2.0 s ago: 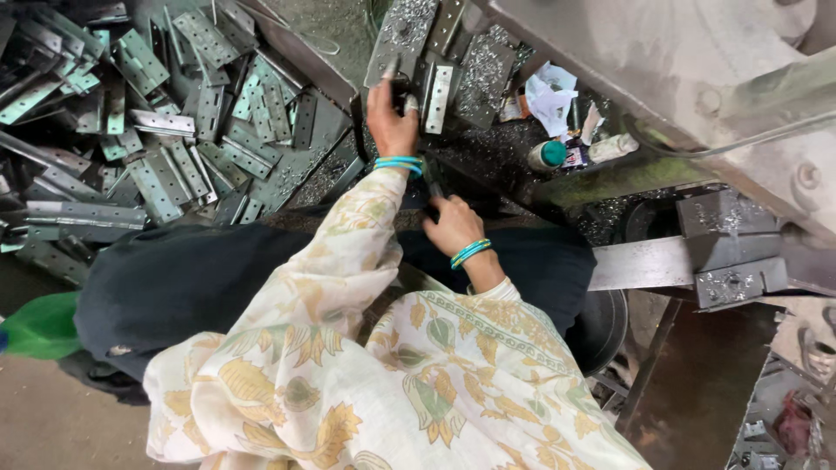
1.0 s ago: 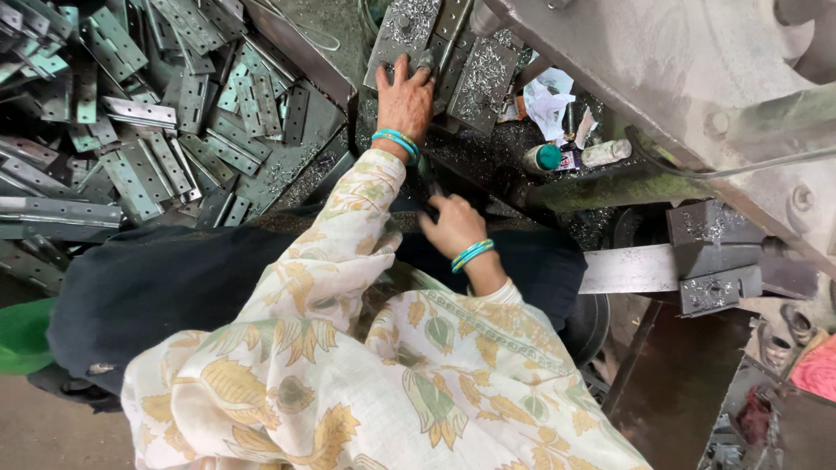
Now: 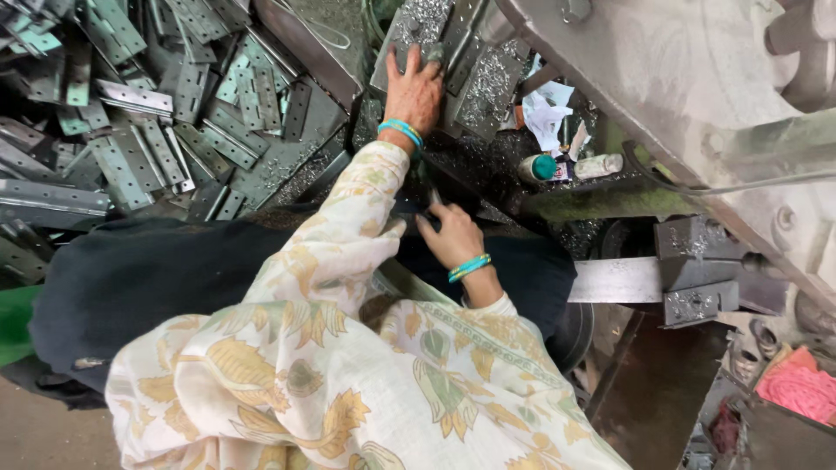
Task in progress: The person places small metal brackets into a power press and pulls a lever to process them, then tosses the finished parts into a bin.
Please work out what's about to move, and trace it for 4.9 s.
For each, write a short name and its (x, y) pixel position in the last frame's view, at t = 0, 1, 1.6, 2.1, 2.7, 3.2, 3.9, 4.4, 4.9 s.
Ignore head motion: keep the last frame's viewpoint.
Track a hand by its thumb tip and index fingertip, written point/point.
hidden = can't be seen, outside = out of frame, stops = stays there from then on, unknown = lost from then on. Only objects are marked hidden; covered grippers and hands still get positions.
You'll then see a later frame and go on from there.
bent metal press lever: (430, 191) (415, 204) (426, 185) (428, 193) (428, 193) (422, 200) (416, 204) stops
perforated steel hinge: (456, 46) (458, 42) (434, 99) (439, 122) (437, 82) (447, 75) (445, 70) (451, 59) (455, 53)
left hand: (433, 92)/(440, 76) (438, 79)/(445, 59) (408, 143)/(412, 123) (413, 118)/(412, 99) (411, 110)/(417, 79) (428, 109)/(430, 91) (427, 111)/(430, 89) (430, 100)/(433, 78) (431, 91)/(435, 74)
right hand: (421, 225)/(432, 215) (407, 241)/(416, 229) (410, 210)/(423, 205) (439, 173)/(459, 143) (436, 132)/(434, 110) (414, 232)/(421, 208) (404, 244)/(412, 230) stops

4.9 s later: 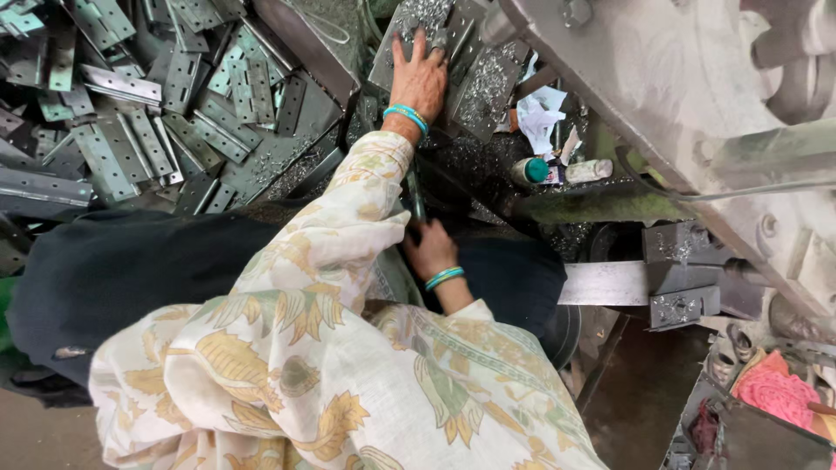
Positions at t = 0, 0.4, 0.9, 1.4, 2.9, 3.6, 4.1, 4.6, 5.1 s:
bent metal press lever: (415, 200) (430, 187) (426, 189) (416, 175) (434, 173) (426, 181) (424, 193) (415, 200) (412, 205)
perforated steel hinge: (251, 91) (251, 91) (251, 91) (252, 87) (449, 69) (452, 62) (454, 56) (454, 51) (457, 45)
left hand: (435, 79)/(440, 63) (441, 86)/(445, 68) (432, 88)/(440, 62) (270, 121)/(235, 92) (434, 120)/(442, 92) (428, 98)/(430, 80) (430, 99)/(435, 82) (429, 91)/(437, 65) (431, 79)/(438, 59)
right hand: (401, 238)/(412, 223) (421, 214)/(431, 211) (415, 219)/(424, 215) (412, 210)/(420, 205) (415, 204)/(425, 198) (412, 213)/(422, 204) (407, 227)/(416, 224) (401, 231)/(410, 225) (399, 236)/(409, 227)

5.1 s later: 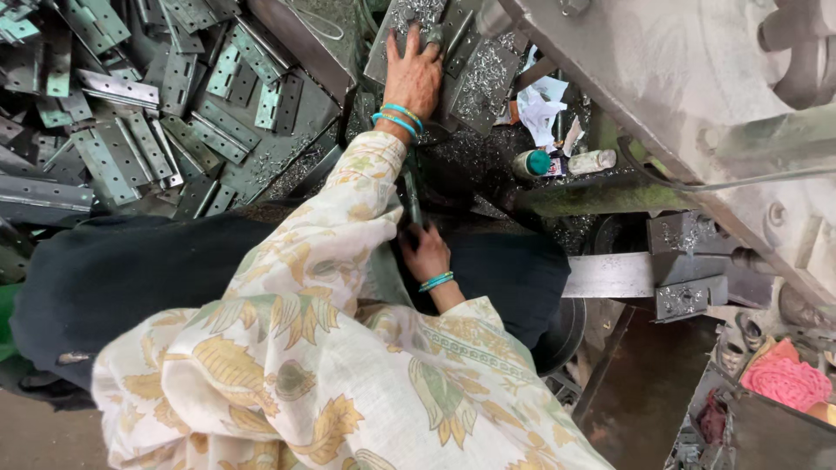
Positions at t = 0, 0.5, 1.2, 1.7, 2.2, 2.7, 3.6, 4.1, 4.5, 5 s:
bent metal press lever: (413, 204) (412, 195) (419, 178) (417, 177) (420, 176) (420, 176) (414, 190) (419, 178) (418, 187) (419, 189)
perforated steel hinge: (458, 39) (460, 28) (435, 75) (434, 86) (448, 106) (437, 65) (447, 47) (446, 48) (452, 42) (453, 36)
left hand: (431, 73)/(439, 53) (437, 67)/(441, 50) (408, 123)/(412, 106) (411, 115)/(418, 96) (417, 98)/(420, 79) (421, 110)/(424, 77) (429, 82)/(435, 58) (427, 88)/(435, 59) (431, 77)/(432, 64) (429, 78)/(435, 53)
right hand: (400, 235)/(409, 225) (400, 229)/(412, 219) (406, 200)/(417, 200) (406, 202)/(419, 197) (459, 124)/(471, 107) (440, 121)/(447, 92) (403, 228)/(415, 211) (411, 211)/(423, 201) (409, 218)/(420, 210) (408, 216)/(419, 211)

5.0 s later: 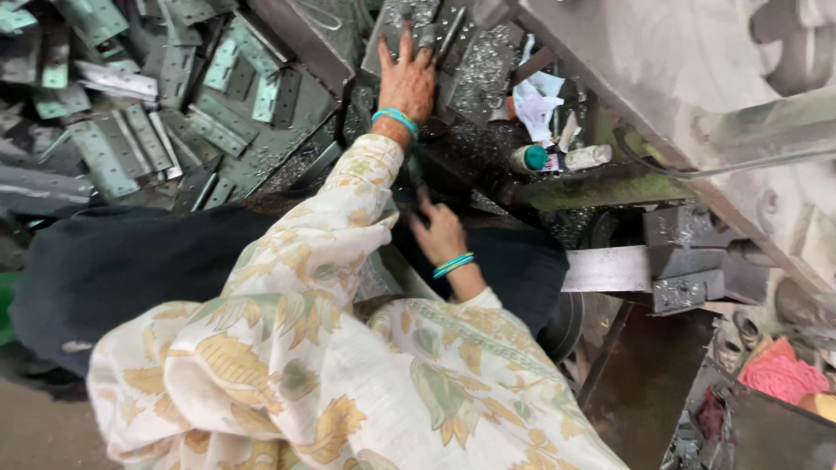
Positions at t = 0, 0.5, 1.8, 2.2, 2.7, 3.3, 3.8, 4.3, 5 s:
bent metal press lever: (419, 184) (412, 200) (400, 179) (401, 178) (407, 171) (408, 168) (411, 168) (416, 166) (439, 182)
perforated steel hinge: (449, 38) (450, 42) (448, 21) (448, 21) (448, 21) (448, 21) (448, 21) (448, 21) hidden
perforated steel hinge: (276, 97) (276, 97) (276, 97) (276, 97) (289, 101) (288, 98) (286, 97) (266, 89) (432, 79)
left hand: (426, 79)/(432, 55) (429, 81)/(430, 60) (268, 126)/(246, 101) (274, 123)/(248, 87) (277, 117)/(245, 73) (282, 110)/(240, 74) (270, 109)/(241, 72) (260, 101)/(222, 67) (419, 129)/(442, 108)
right hand: (407, 214)/(418, 208) (396, 233)/(404, 224) (404, 214)/(413, 210) (405, 214)/(414, 210) (410, 209)/(417, 205) (409, 209)/(415, 205) (409, 207)/(417, 205) (407, 205)/(414, 203) (415, 212)/(420, 201)

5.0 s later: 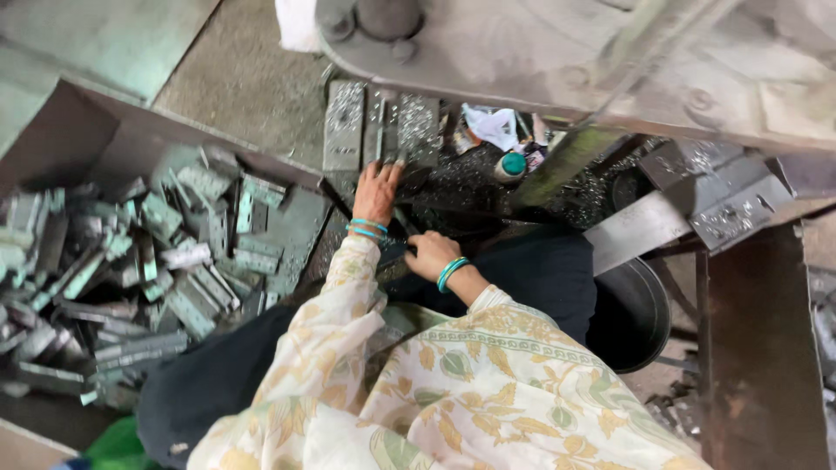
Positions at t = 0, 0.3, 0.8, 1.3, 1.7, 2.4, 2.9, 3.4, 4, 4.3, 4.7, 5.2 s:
bent metal press lever: (406, 226) (405, 211) (409, 198) (411, 192) (418, 195) (420, 211) (420, 190) (417, 203) (418, 198) (419, 228) (416, 203) (419, 209)
perforated steel hinge: (380, 141) (381, 128) (410, 131) (441, 134) (435, 134) (407, 129) (404, 99) (401, 96) (403, 89) (405, 86) stops
left hand: (387, 185)/(398, 160) (377, 177)/(391, 146) (382, 170)/(398, 133) (406, 167)/(433, 138) (397, 183)/(420, 154) (387, 154)/(402, 130) (401, 133)/(394, 110) (395, 128)/(392, 111) (395, 131)/(391, 116) (394, 132)/(392, 113) (393, 126)/(394, 105) (393, 121)/(395, 104)
right hand: (406, 256)/(411, 244) (409, 245)/(411, 236) (414, 232)/(417, 225) (415, 222)/(413, 220) (423, 230)/(421, 225) (426, 253)/(426, 243) (417, 233)/(423, 217) (413, 241)/(420, 225) (412, 235)/(422, 225) (415, 265)/(419, 249) (414, 243)/(420, 229) (419, 245)/(423, 230)

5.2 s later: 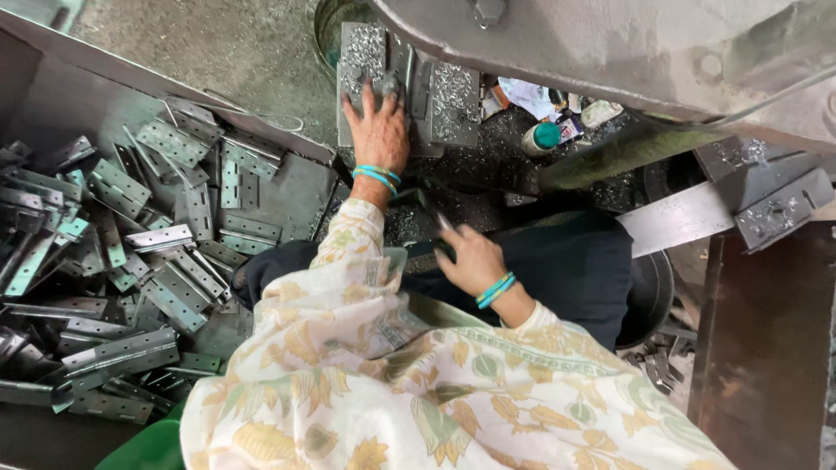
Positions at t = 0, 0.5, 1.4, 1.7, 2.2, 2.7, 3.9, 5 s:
perforated steel hinge: (410, 81) (407, 77) (404, 91) (401, 121) (410, 152) (435, 134) (409, 105) (397, 92)
left hand: (397, 122)/(398, 102) (398, 124)/(396, 93) (402, 139)/(396, 117) (401, 168)/(397, 147) (395, 159)/(399, 136) (386, 138)/(375, 105) (399, 141)/(399, 114) (395, 134)/(393, 117)
right hand: (440, 253)/(443, 237) (441, 269)/(442, 252) (435, 256)/(437, 238) (438, 255)/(438, 237) (440, 239)/(447, 192) (458, 153)/(461, 138) (441, 247)/(442, 210) (441, 265)/(435, 246)

